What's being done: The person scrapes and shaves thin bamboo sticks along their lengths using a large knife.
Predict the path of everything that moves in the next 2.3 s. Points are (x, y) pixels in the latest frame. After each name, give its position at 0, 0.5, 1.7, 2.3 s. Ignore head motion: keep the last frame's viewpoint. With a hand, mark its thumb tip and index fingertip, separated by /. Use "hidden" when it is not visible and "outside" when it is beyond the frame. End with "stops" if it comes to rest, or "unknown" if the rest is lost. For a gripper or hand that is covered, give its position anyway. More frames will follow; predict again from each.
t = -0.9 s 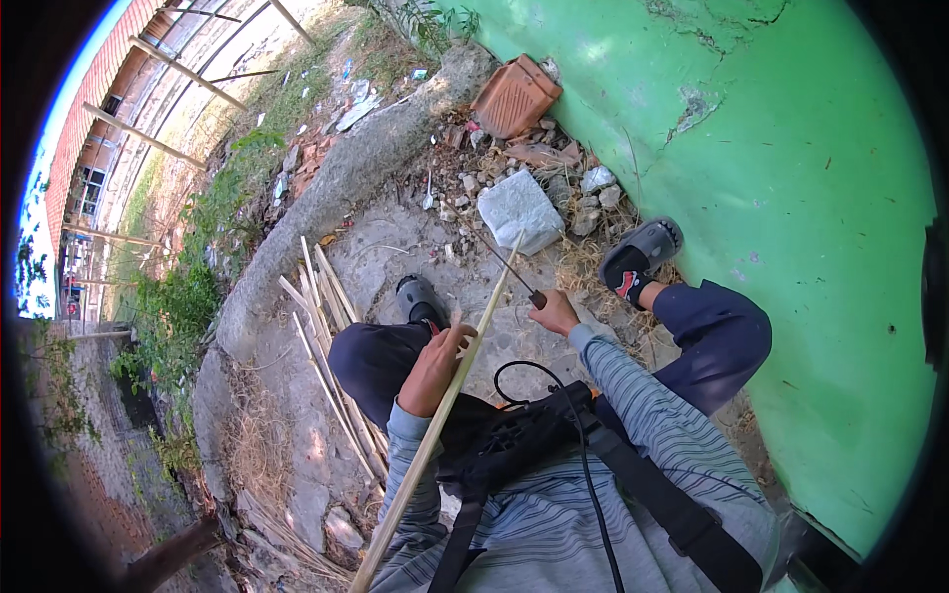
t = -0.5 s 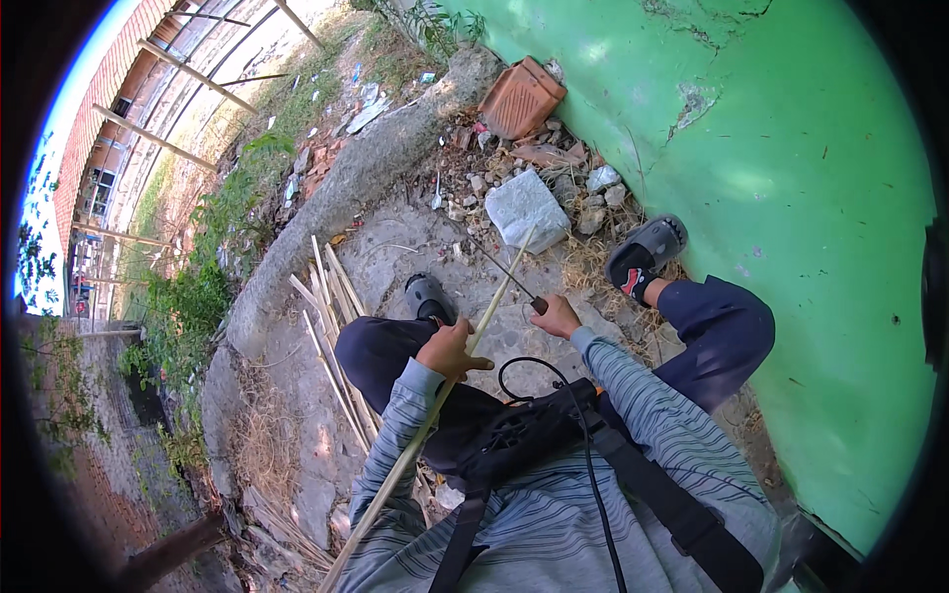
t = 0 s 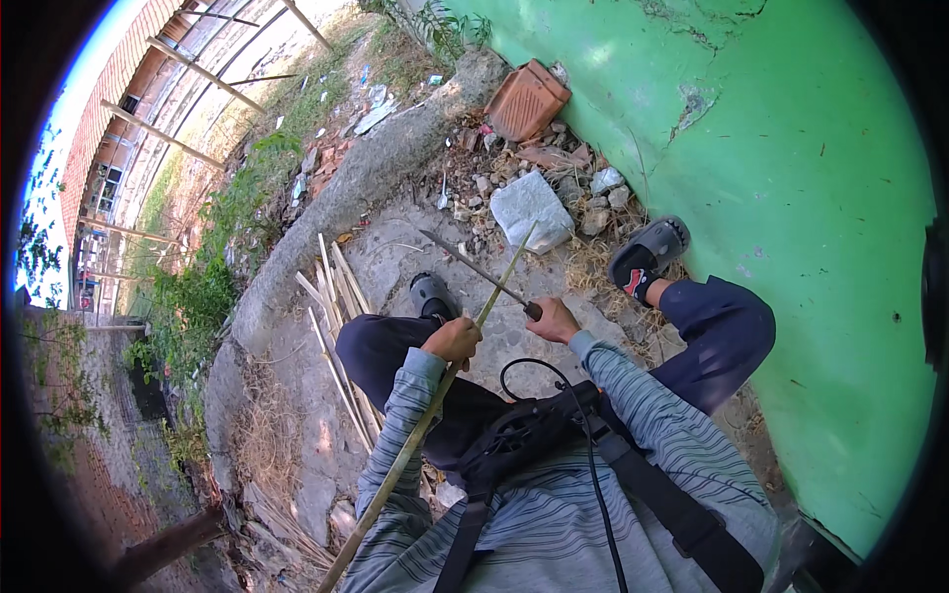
long thin bamboo stick: (427, 418) (433, 415) (447, 417) (442, 422)
large knife with dark handle: (486, 276) (483, 275) (500, 259) (489, 277)
left hand: (482, 340)/(483, 343) (491, 326)/(478, 349) stops

